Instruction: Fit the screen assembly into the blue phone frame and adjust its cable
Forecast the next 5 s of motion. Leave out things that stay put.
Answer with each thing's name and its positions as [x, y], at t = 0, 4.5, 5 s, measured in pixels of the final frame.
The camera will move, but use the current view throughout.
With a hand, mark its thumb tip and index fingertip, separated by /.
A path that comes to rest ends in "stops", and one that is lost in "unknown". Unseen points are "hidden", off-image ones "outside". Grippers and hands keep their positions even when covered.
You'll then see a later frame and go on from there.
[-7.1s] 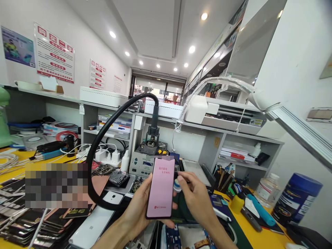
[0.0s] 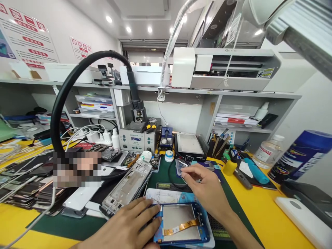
blue phone frame with screen and orange flex cable: [178, 224] [177, 214] [177, 214]
right hand: [183, 171]/[179, 174] [194, 158]/[196, 160] [199, 158]/[199, 160]

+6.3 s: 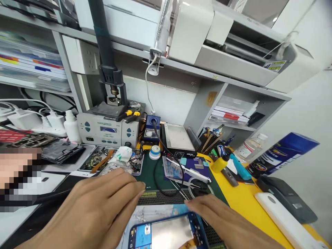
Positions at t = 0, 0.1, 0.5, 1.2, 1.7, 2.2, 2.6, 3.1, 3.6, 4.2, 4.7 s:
tiny dark phone part: hidden hidden hidden hidden hidden hidden [153, 207] [153, 212] [155, 218] hidden hidden

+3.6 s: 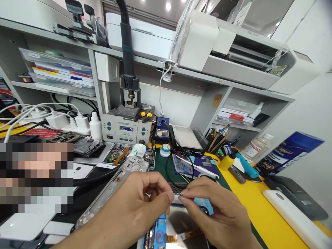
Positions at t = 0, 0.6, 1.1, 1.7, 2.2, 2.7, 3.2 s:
metal tweezers: [191, 183] [191, 183] [191, 183] [191, 183] [207, 193] [251, 170] [235, 172]
left hand: [175, 200]/[171, 208] [167, 174]/[162, 187] [166, 170]/[158, 179] [166, 172]/[159, 185] [169, 176]/[162, 190] [175, 201]/[170, 213] [167, 176]/[161, 191]
right hand: [184, 197]/[182, 201] [223, 156]/[221, 166] [211, 184]/[215, 187] [192, 189]/[201, 193] [193, 180]/[199, 182] [247, 166]/[230, 159] [221, 160]/[198, 161]

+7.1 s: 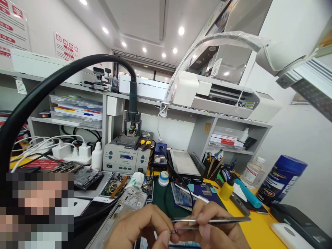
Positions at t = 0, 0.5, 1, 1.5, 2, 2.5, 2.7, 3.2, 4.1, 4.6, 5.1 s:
metal tweezers: hidden hidden [212, 216] [216, 207] [199, 237] [197, 248] [197, 245] [213, 211] outside outside outside
tiny dark phone part: hidden hidden [170, 242] outside outside outside outside outside hidden hidden hidden

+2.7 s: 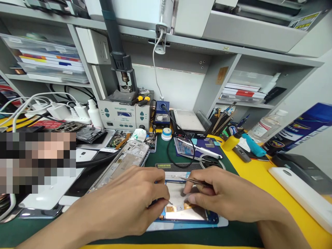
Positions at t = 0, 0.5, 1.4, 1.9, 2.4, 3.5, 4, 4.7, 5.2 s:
metal tweezers: [196, 182] [218, 156] outside outside outside [219, 215] [217, 211] [232, 246] [226, 246]
left hand: [162, 199]/[160, 211] [161, 203]/[164, 211] [159, 220]/[167, 230] [160, 218]/[167, 228] [160, 218]/[166, 226] [159, 218]/[163, 228] [158, 218]/[163, 228] [157, 219]/[164, 230] [159, 217]/[165, 227]
right hand: [190, 196]/[189, 200] [217, 150]/[200, 165] [213, 245]/[211, 248] [215, 245]/[213, 248] [215, 239]/[212, 245] [196, 213]/[194, 224] [197, 211]/[194, 220] [204, 221]/[202, 233] [203, 219]/[202, 235]

